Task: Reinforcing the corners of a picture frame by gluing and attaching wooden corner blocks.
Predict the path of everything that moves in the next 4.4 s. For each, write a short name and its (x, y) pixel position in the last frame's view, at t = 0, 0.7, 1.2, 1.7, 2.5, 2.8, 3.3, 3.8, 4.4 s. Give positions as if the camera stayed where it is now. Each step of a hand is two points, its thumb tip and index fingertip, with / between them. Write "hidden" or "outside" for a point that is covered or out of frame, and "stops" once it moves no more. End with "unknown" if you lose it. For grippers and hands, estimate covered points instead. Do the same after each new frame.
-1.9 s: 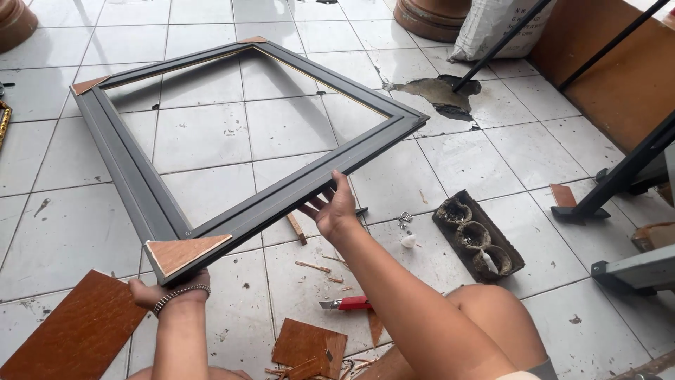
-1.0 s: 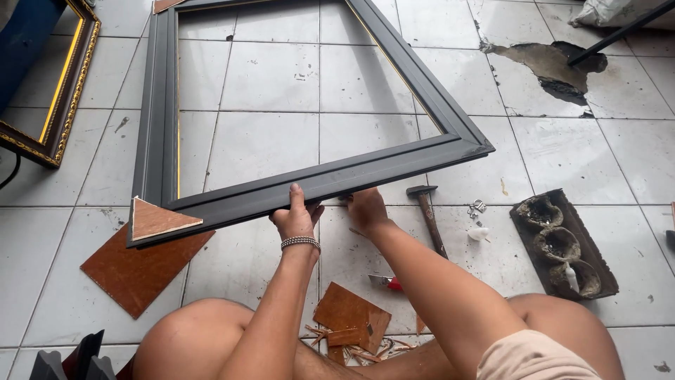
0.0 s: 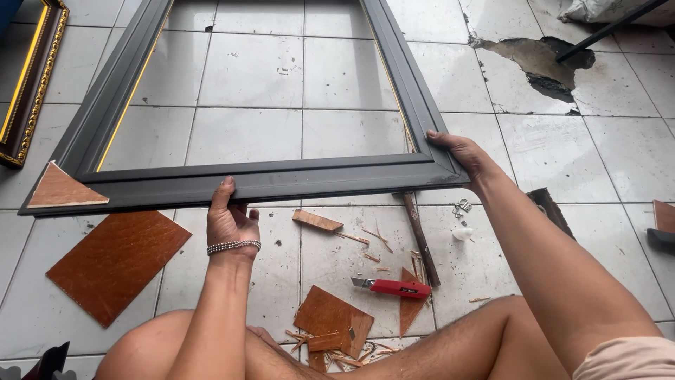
dark gray picture frame: (258, 90) (288, 74) (296, 75) (309, 89) stops
small brown plywood piece: (332, 318) (332, 318) (332, 318) (332, 318) (332, 318) (332, 318) (327, 299) (378, 257) (378, 270)
left hand: (233, 178)/(224, 184) (205, 116)/(203, 127) (273, 176)/(242, 172) (239, 301)/(237, 255) (299, 338)/(312, 284) (303, 352)/(313, 301) (312, 350)/(309, 324) (304, 306)/(298, 280) (312, 253)/(312, 220)
right hand: (433, 135)/(433, 142) (397, 153)/(393, 158) (360, 173)/(373, 193) (483, 261)/(495, 289) (416, 325)/(414, 310) (400, 315)/(401, 299) (346, 327)/(354, 278) (389, 269)/(396, 246) (397, 284)/(392, 260)

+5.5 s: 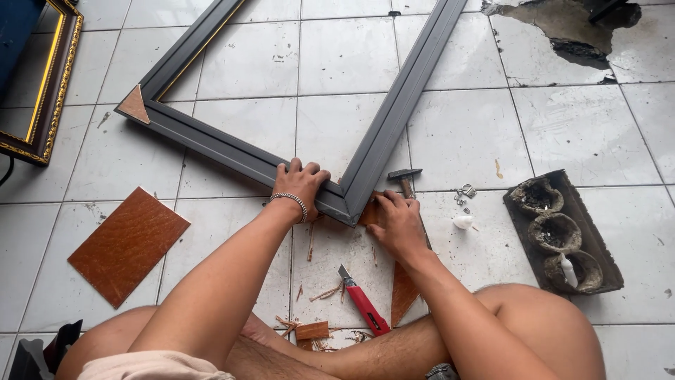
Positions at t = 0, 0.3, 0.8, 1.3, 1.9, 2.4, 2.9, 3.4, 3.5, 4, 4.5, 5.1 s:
dark gray picture frame: (301, 79) (297, 72) (290, 82) (295, 81) (291, 82) (291, 83) (284, 92) (290, 88) (292, 82) (283, 76) stops
small brown plywood piece: (368, 213) (347, 212) (347, 222) (343, 222) (342, 223) (341, 223) (340, 222) (345, 221) (343, 214) stops
left hand: (309, 210)/(326, 178) (297, 189)/(317, 161) (292, 208)/(315, 181) (280, 209)/(305, 177) (272, 230)/(280, 180) (308, 225)/(319, 180) (300, 228)/(312, 184) (314, 260)/(321, 221) (325, 269)/(322, 224) (370, 282)/(367, 252) (395, 289)/(375, 268) (307, 255)/(308, 232)
right hand: (374, 227)/(379, 198) (369, 222)/(363, 196) (367, 229)/(362, 210) (349, 227)/(362, 238) (354, 241)/(354, 218) (358, 237)/(356, 220) (360, 234)/(358, 219) (371, 235)/(363, 223) (387, 223)/(381, 211) (500, 190)/(497, 181) (473, 192)/(474, 190) (505, 182)/(507, 176)

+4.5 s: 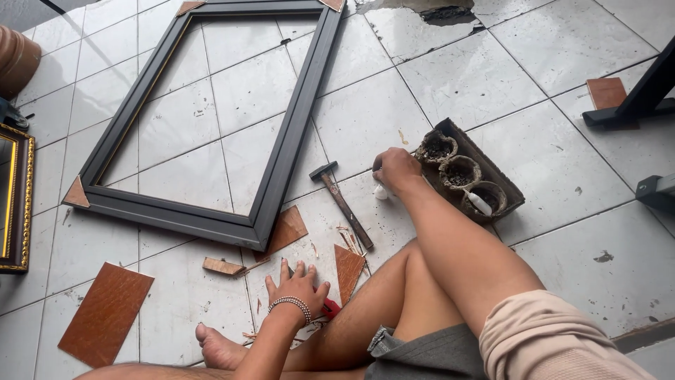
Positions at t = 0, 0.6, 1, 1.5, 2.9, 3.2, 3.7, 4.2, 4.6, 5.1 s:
hammer with wooden handle: (343, 205) (343, 205) (343, 205) (343, 205) (343, 205) (343, 205) (343, 205) (343, 205) (343, 205) (295, 211)
small nail: hidden hidden (271, 244) (241, 266) (243, 254) (242, 242) (234, 252) (235, 251) (239, 256) (239, 255)
left hand: (326, 283)/(311, 270) (234, 276)/(234, 257) (252, 276)/(254, 267) (236, 272)/(236, 263) (222, 291)/(231, 285) (229, 293)/(240, 284) (233, 297)/(241, 278) (230, 301)/(237, 280) (238, 303)/(248, 285) (244, 307)/(253, 292)
right hand: (377, 176)/(378, 175) (375, 160)/(378, 155) (273, 250)/(273, 237) (244, 271)/(240, 247) (242, 257)/(244, 249) (243, 244)/(246, 237) (239, 250)/(236, 249) (240, 250)/(237, 248) (292, 230)/(282, 217) (308, 253)/(309, 240)

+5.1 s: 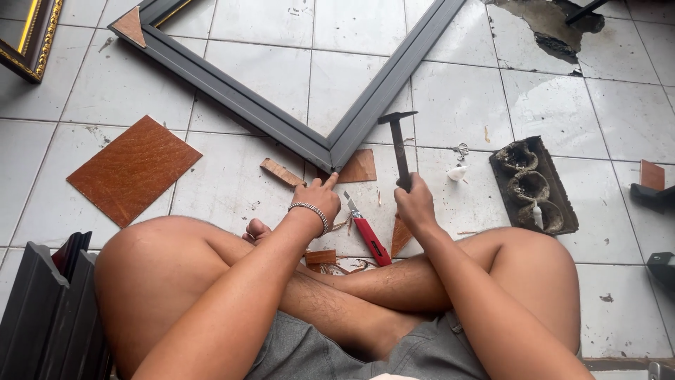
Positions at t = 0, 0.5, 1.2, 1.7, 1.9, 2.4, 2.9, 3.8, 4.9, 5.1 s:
hammer with wooden handle: (401, 153) (359, 183) (357, 181) (355, 180) (362, 168) (356, 172) (352, 182) (396, 171) stops
left hand: (322, 218)/(328, 209) (324, 215)/(326, 207) (319, 230)/(324, 212) (319, 226)/(322, 209) (319, 228)/(323, 210) (320, 227)/(322, 211) (320, 226)/(324, 209) (346, 173)/(347, 171) (306, 192)/(310, 160) (307, 192)/(310, 161)
right hand: (400, 195)/(398, 185) (374, 204)/(365, 177) (371, 204)/(362, 175) (369, 203)/(361, 179) (374, 199)/(372, 169) (369, 200)/(364, 170) (366, 205)/(359, 181) (362, 179)/(360, 173) (339, 168)/(332, 164) (339, 168)/(333, 165)

